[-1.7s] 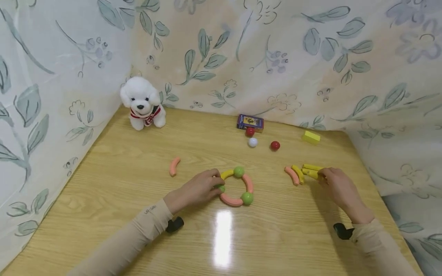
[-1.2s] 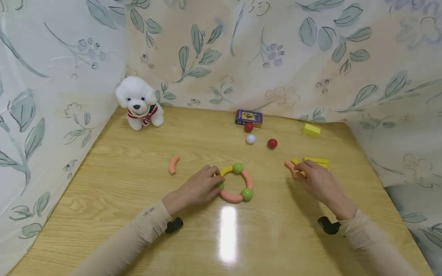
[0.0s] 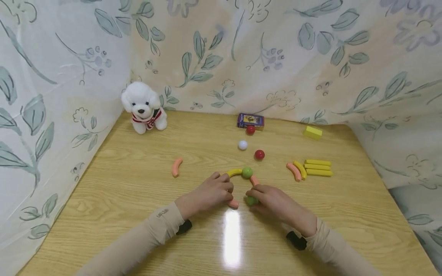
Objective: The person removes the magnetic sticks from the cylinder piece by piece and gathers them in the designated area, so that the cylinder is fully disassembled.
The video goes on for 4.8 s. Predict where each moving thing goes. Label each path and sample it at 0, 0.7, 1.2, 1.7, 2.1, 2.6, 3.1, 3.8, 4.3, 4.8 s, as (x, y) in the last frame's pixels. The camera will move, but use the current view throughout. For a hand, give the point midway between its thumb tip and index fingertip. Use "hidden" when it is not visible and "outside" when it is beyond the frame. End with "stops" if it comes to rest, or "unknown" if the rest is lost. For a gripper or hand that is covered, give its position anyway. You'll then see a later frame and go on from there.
curved pink magnetic stick: (231, 203) (221, 180) (223, 176) (219, 177) (208, 175) (194, 172) (182, 170) stops
curved pink magnetic stick: (255, 182) (257, 205) (253, 211) (255, 213) (255, 213) (255, 213) (255, 213) (252, 214) (257, 194) (271, 201)
curved yellow magnetic stick: (234, 172) (243, 175) hidden hidden hidden hidden (250, 174) (248, 178) (237, 174) (242, 179)
green magnetic ball: hidden (227, 171) (231, 172) (238, 172) (246, 175) (257, 174) (270, 176) (244, 173) (234, 181) (249, 185)
green magnetic ball: (247, 172) (254, 187) (255, 192) (256, 197) (256, 197) (256, 197) (256, 197) (254, 193) (250, 178) hidden
green magnetic ball: (251, 200) (247, 216) (237, 220) (239, 219) (239, 219) (239, 219) (239, 219) (240, 218) (250, 206) (259, 213)
red magnetic ball: (260, 154) (260, 154) (260, 154) (260, 154) (260, 154) (220, 172) (248, 159) (252, 127) stops
left hand: (232, 202) (222, 192) (224, 181) (217, 179) (187, 167) (198, 173) (225, 163) (238, 178) (228, 185) (237, 186)
right hand: (251, 202) (257, 206) (239, 177) (239, 174) (240, 174) (242, 175) (248, 176) (253, 210) (255, 192) (251, 182)

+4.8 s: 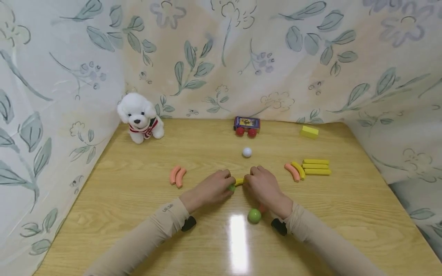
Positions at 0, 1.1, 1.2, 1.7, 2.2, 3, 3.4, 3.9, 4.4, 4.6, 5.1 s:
curved pink magnetic stick: (262, 207) (262, 207) (262, 207) (245, 205) (242, 207) (243, 206) (241, 207) (244, 205) (241, 203) (239, 200) (244, 203)
curved yellow magnetic stick: (239, 182) (246, 179) (246, 179) (258, 179) (257, 179) (257, 179) (257, 179) (255, 177) (257, 179) (260, 181) (266, 187)
green magnetic ball: (232, 188) (232, 140) (170, 128) stops
green magnetic ball: hidden hidden hidden (260, 196) hidden hidden hidden (259, 196) (257, 197) (256, 201) (253, 202)
green magnetic ball: (254, 216) (254, 216) (254, 216) (231, 196) (231, 198) (227, 170) (229, 150) (251, 145) stops
left hand: (234, 189) (230, 159) (230, 166) (234, 195) (236, 200) (230, 171) (233, 149) (222, 175) (226, 162) (233, 176) (243, 205)
right hand: (248, 184) (257, 193) (259, 196) (258, 201) (248, 210) (248, 208) (247, 208) (260, 194) (260, 195) (260, 199) (252, 205)

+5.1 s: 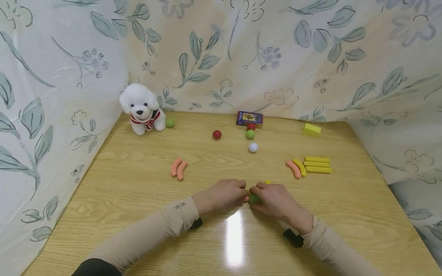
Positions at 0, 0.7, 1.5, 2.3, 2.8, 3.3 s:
curved pink magnetic stick: (245, 199) (216, 185) (187, 172) stops
curved yellow magnetic stick: (268, 184) (270, 181) (253, 198) (254, 202) (253, 202) (249, 202)
green magnetic ball: (254, 198) (256, 197) (242, 195) (236, 163) (241, 149) (239, 142)
left hand: (245, 200) (192, 175) (235, 191) (237, 165) (241, 146) (233, 194)

